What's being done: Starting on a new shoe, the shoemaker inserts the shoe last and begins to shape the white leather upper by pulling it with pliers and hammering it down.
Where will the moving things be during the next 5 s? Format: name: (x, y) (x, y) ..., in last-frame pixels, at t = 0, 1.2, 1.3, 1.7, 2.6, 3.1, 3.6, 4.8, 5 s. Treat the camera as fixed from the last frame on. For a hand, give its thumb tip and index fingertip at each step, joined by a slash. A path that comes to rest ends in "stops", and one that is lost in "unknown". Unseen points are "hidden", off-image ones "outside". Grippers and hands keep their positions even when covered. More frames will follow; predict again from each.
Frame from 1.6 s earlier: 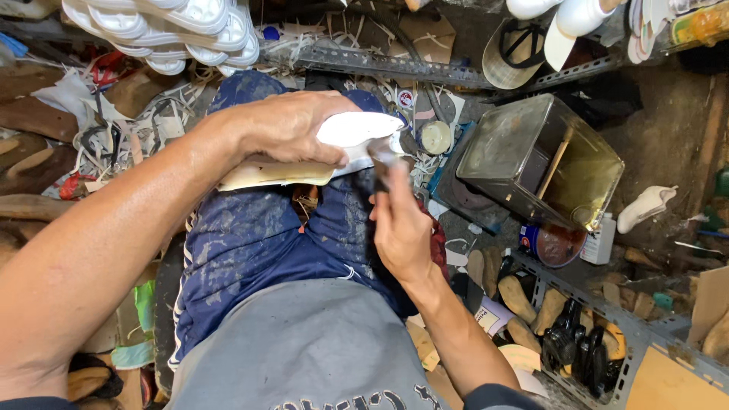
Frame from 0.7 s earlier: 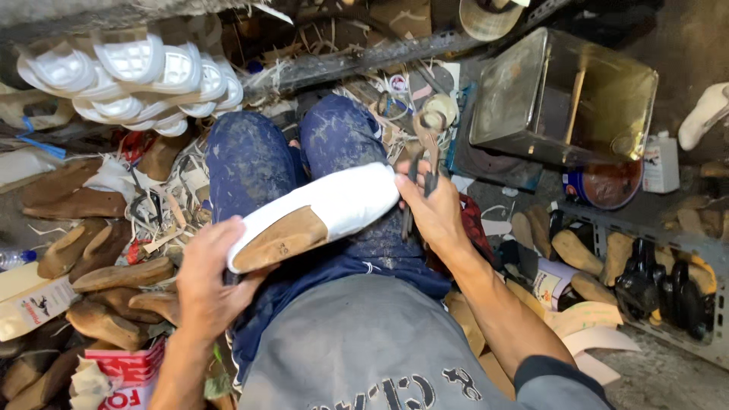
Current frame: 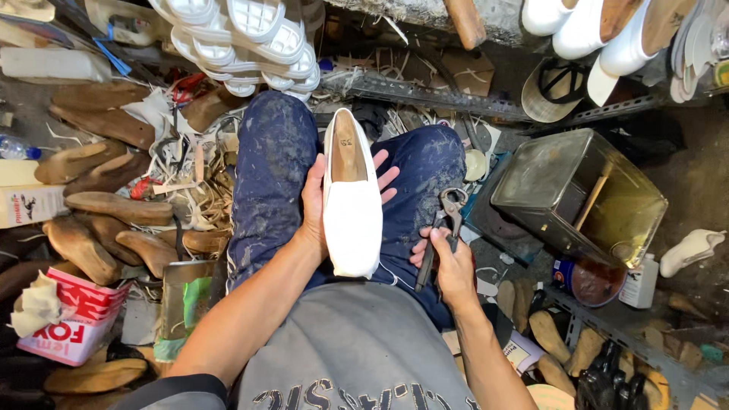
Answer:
white leather shoe on wooden last: (351, 194) (348, 187) (348, 188) (348, 197) (313, 162) (325, 181) (335, 183) (364, 230) (340, 199)
metal lasting pliers: (442, 231) (445, 230) (445, 231) (446, 229) (444, 235) (415, 280) (402, 278) (417, 291) (417, 291)
left hand: (323, 158)/(371, 151) (318, 154)/(368, 148) (318, 154)/(368, 148) (324, 160)/(370, 145) (265, 165)/(330, 134) (272, 174)/(355, 154) (281, 174)/(364, 155) (353, 197)/(396, 188) (317, 176)/(363, 165)
right hand: (437, 237)/(424, 239) (440, 233)/(427, 237) (440, 233)/(427, 237) (440, 233)/(427, 236) (439, 233)/(424, 237) (428, 294)/(430, 277) (396, 285)/(399, 269) (422, 196)/(432, 160) (423, 210)/(425, 185)

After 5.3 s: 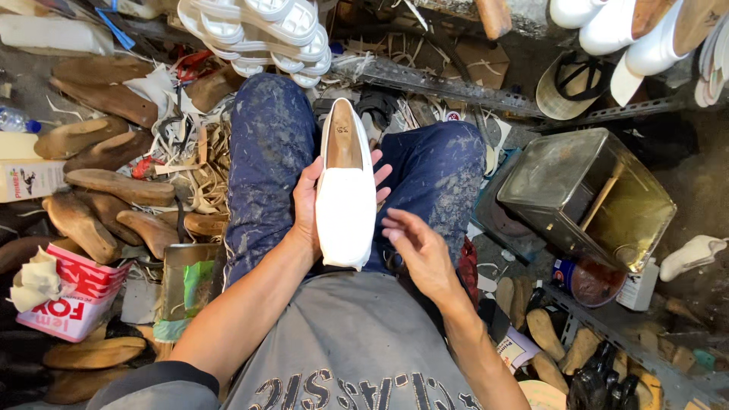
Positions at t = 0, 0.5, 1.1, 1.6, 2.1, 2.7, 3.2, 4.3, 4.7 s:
white leather shoe on wooden last: (345, 184) (342, 182) (343, 182) (342, 182) (345, 191) (363, 205) (361, 196) (347, 185) (371, 223)
left hand: (321, 163)/(367, 154) (305, 154)/(363, 147) (306, 153)/(363, 146) (308, 154)/(363, 149) (319, 163)/(370, 166) (342, 189)/(378, 187) (341, 173)/(388, 181) (337, 246)/(303, 184) (391, 195)/(390, 147)
right hand: (394, 239)/(391, 215) (376, 249)/(369, 229) (378, 248)/(370, 228) (379, 249)/(370, 226) (371, 242)/(374, 207) (374, 250)/(373, 223) (388, 246)/(386, 207) (383, 223)/(389, 203) (380, 253)/(389, 222)

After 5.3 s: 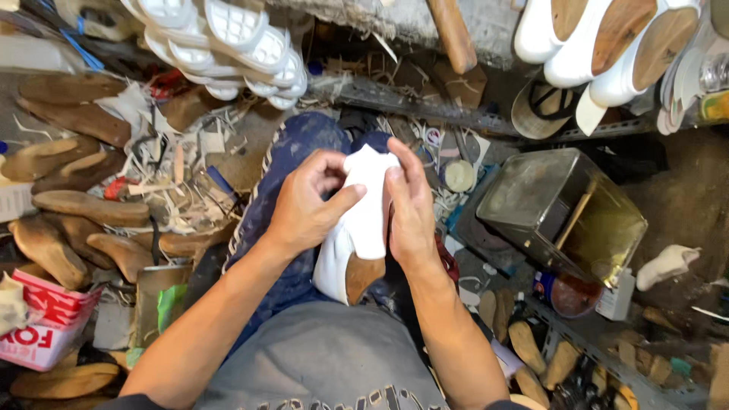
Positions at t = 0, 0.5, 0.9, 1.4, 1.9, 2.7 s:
white leather shoe on wooden last: (355, 228) (326, 241) (321, 288) (343, 262) (355, 265) (353, 262)
left hand: (362, 197)/(356, 177) (319, 240)/(308, 209) (312, 314)/(320, 231) (338, 291)/(344, 257) (357, 300)/(358, 269) (340, 299)/(358, 272)
right hand: (391, 181)/(391, 152) (335, 245)/(358, 189) (313, 314)/(315, 251) (365, 288)/(368, 269) (393, 301)/(392, 280) (383, 303)/(389, 287)

